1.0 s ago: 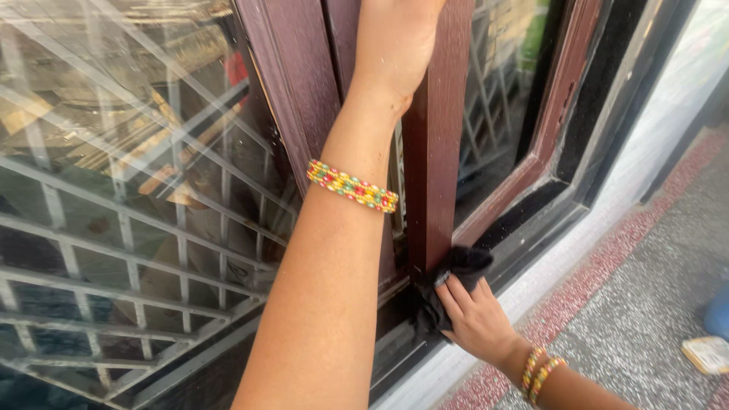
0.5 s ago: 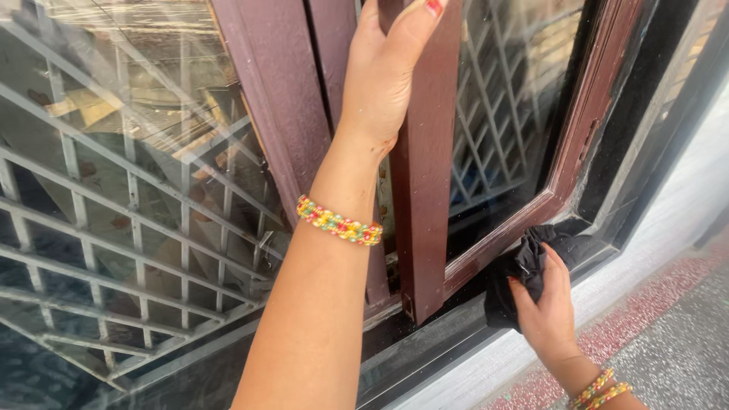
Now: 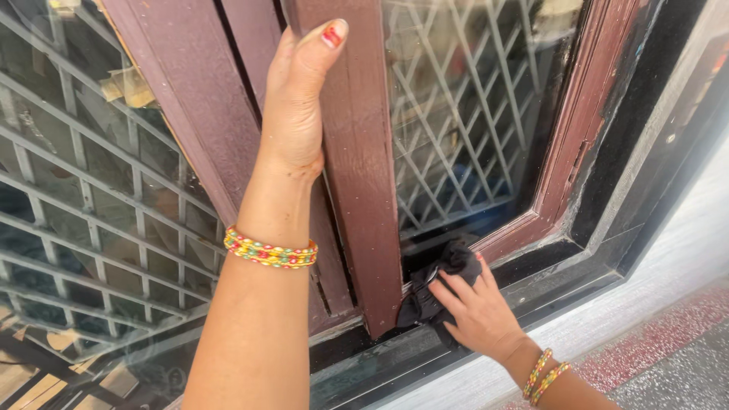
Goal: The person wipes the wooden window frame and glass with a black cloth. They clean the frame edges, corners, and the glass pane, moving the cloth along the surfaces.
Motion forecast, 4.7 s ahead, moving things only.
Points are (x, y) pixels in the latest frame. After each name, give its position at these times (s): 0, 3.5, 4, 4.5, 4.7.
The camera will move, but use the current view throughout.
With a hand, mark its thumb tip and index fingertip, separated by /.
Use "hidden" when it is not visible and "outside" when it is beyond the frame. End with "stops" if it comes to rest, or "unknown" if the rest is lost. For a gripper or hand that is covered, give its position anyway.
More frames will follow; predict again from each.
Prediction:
black cloth: (439, 287) (509, 279) (536, 273) (401, 358) (437, 328)
brown wooden window sash with glass: (456, 142) hidden hidden (455, 177) (442, 175)
right hand: (443, 322)/(434, 281) (514, 313)/(512, 268) (529, 307)/(531, 265) (416, 383)/(404, 335) (434, 351)/(441, 309)

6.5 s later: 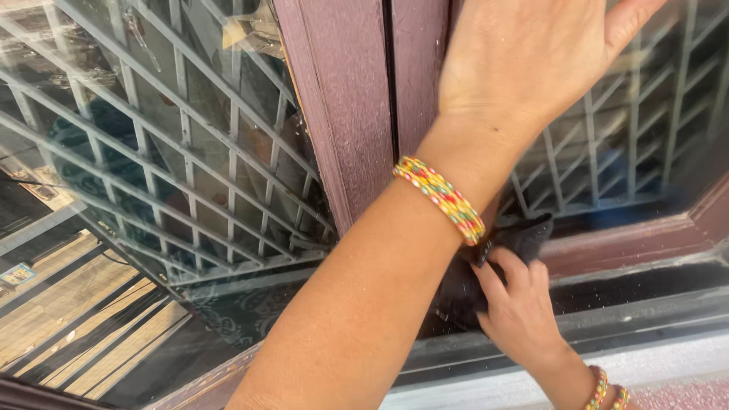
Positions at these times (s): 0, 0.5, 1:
black cloth: (490, 264) (488, 264) (530, 252)
brown wooden window sash with glass: (615, 137) (637, 129) (665, 93)
left hand: outside/(562, 25) outside outside
right hand: (488, 303)/(477, 259) (485, 303)/(477, 255) (534, 279)/(537, 222)

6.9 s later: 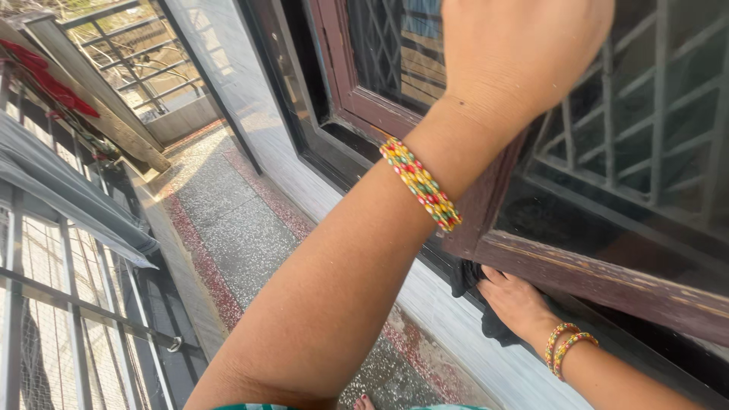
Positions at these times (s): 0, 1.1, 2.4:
black cloth: (478, 296) (543, 203) (429, 171)
left hand: outside/(566, 18) outside outside
right hand: (493, 296)/(488, 284) (529, 243)/(532, 207) (414, 197)/(420, 165)

